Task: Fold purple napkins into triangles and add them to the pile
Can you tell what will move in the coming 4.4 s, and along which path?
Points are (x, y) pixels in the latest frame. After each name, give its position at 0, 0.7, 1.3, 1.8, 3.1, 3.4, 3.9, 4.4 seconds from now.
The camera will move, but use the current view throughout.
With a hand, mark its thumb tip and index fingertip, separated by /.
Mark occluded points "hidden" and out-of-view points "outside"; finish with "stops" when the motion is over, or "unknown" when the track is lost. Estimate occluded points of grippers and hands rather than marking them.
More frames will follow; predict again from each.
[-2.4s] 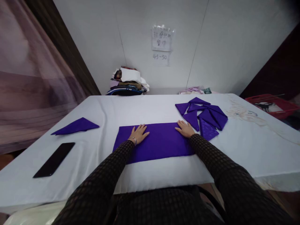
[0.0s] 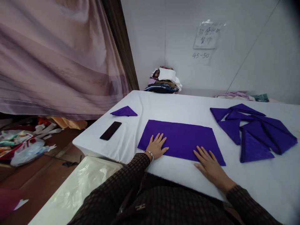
purple cloth napkin: (180, 141) (175, 139) (175, 138) (178, 139) (178, 139) (178, 139) (175, 138) (175, 139)
left hand: (168, 149)/(166, 138) (169, 130)/(165, 124) (169, 131)/(165, 124) (170, 131)/(166, 124) (153, 136)/(150, 129) (157, 139)/(155, 131) (159, 143)/(158, 134) (152, 122)/(149, 118)
right hand: (195, 164)/(192, 151) (170, 133)/(174, 127) (186, 134)/(187, 126) (178, 135)/(181, 127) (179, 136)/(181, 129) (170, 138)/(174, 129) (213, 147)/(218, 140) (207, 129)/(210, 124)

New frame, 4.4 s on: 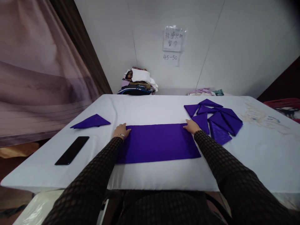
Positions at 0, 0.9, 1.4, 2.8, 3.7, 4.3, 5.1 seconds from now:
purple cloth napkin: (157, 142) (155, 132) (156, 132) (160, 134) (161, 134) (166, 135) (159, 133)
left hand: (130, 129)/(126, 124) (142, 127)/(140, 120) (150, 139)/(148, 131) (138, 141)/(135, 134) (142, 127)/(139, 122) (142, 124)/(137, 120) (141, 123)/(136, 119)
right hand: (184, 126)/(185, 121) (176, 122)/(178, 116) (169, 140)/(171, 131) unknown

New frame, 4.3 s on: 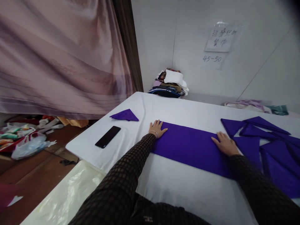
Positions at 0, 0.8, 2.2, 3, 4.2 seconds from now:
purple cloth napkin: (191, 148) (185, 143) (187, 145) (188, 146) (207, 147)
left hand: (167, 128)/(163, 122) (167, 127)/(162, 121) (151, 140)/(147, 133) (151, 141)/(148, 141) (196, 156)/(196, 150)
right hand: (211, 137)/(214, 132) (201, 144)/(204, 135) (193, 161)/(195, 149) (163, 165)/(164, 146) (220, 154)/(218, 151)

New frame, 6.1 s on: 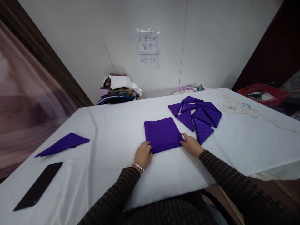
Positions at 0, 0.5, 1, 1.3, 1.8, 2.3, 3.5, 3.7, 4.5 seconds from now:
purple cloth napkin: (163, 134) (162, 134) (162, 134) (163, 134) (161, 134) (155, 142) (147, 138) stops
left hand: (149, 153)/(152, 150) (150, 152)/(150, 149) (149, 154)/(151, 152) (148, 154)/(151, 153) (140, 151)/(144, 150) (149, 157)/(149, 151) (162, 149)/(162, 150) (161, 147)/(162, 148) (168, 153)/(167, 150)
right hand: (181, 141)/(180, 134) (180, 141)/(181, 144) (179, 150)/(174, 144) (174, 158)/(170, 146) (175, 158)/(170, 151) (177, 143)/(172, 139) (168, 151)/(166, 150) (168, 150)/(166, 151) (174, 148)/(168, 148)

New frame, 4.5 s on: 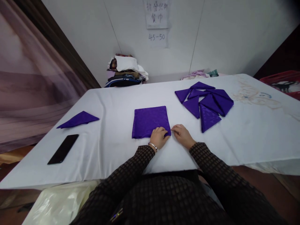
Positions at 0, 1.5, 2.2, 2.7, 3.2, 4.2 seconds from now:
left hand: (169, 136)/(168, 133) (165, 132)/(166, 130) stops
right hand: (176, 132)/(170, 131) (168, 131)/(167, 132) stops

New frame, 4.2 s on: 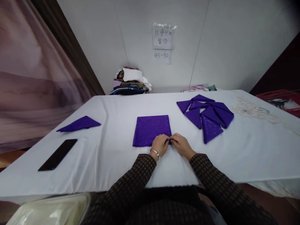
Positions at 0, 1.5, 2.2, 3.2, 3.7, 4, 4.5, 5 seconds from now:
purple cloth napkin: (152, 130) (153, 131) (153, 131) (154, 135) stops
left hand: (167, 141)/(170, 140) (135, 144)/(138, 140) (132, 147)/(138, 141) (131, 146)/(137, 143) (143, 144)/(143, 140) (147, 138)/(146, 131) stops
right hand: (172, 140)/(168, 140) (173, 141)/(169, 141) (174, 142)/(171, 142) (170, 151)/(168, 152) (169, 152)/(165, 153) (170, 154)/(162, 150) (149, 132)/(154, 124) (159, 129)/(165, 122)

